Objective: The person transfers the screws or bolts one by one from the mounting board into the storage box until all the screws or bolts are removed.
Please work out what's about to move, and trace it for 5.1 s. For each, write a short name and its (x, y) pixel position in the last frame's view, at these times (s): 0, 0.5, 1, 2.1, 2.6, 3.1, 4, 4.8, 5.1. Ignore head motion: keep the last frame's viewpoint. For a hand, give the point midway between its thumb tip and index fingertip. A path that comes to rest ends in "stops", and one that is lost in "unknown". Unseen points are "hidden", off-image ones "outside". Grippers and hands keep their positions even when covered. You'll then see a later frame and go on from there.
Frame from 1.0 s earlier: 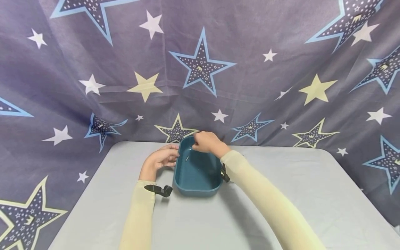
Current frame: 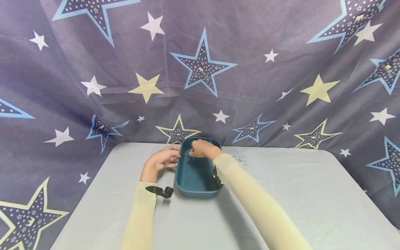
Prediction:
right hand: (187, 154) (188, 159) (189, 159) (190, 152) (203, 144) (220, 155) (238, 167) (243, 172) (243, 173)

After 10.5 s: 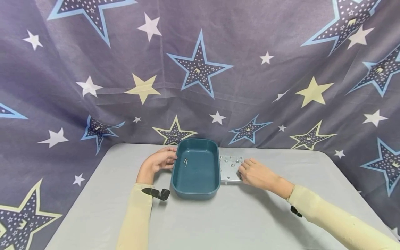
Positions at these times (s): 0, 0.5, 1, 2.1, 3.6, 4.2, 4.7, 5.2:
small silver screw: (240, 173) (240, 173) (240, 172) (240, 171) (231, 158) (219, 150) (206, 143) (197, 140)
right hand: (238, 172) (238, 172) (238, 171) (238, 169) (228, 157) (215, 146) (202, 141) (194, 137)

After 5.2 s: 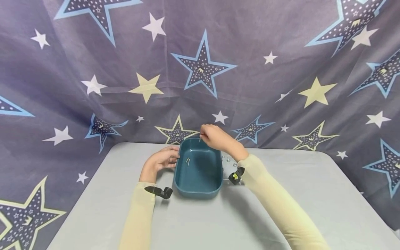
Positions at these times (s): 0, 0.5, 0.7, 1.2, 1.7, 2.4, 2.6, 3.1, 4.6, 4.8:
small silver screw: (200, 140) (198, 143) (198, 145) (196, 152) (194, 156) (193, 161) stops
right hand: (196, 137) (195, 139) (196, 141) (195, 146) (192, 148) (190, 156) stops

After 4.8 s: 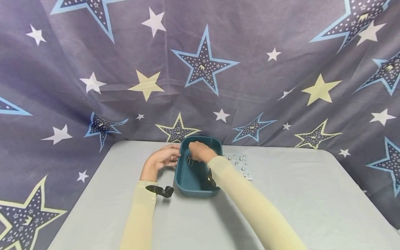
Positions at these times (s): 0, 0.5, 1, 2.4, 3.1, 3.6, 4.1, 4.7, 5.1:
right hand: (188, 156) (189, 156) (187, 155) (217, 155) (237, 159) (242, 161) (241, 163) stops

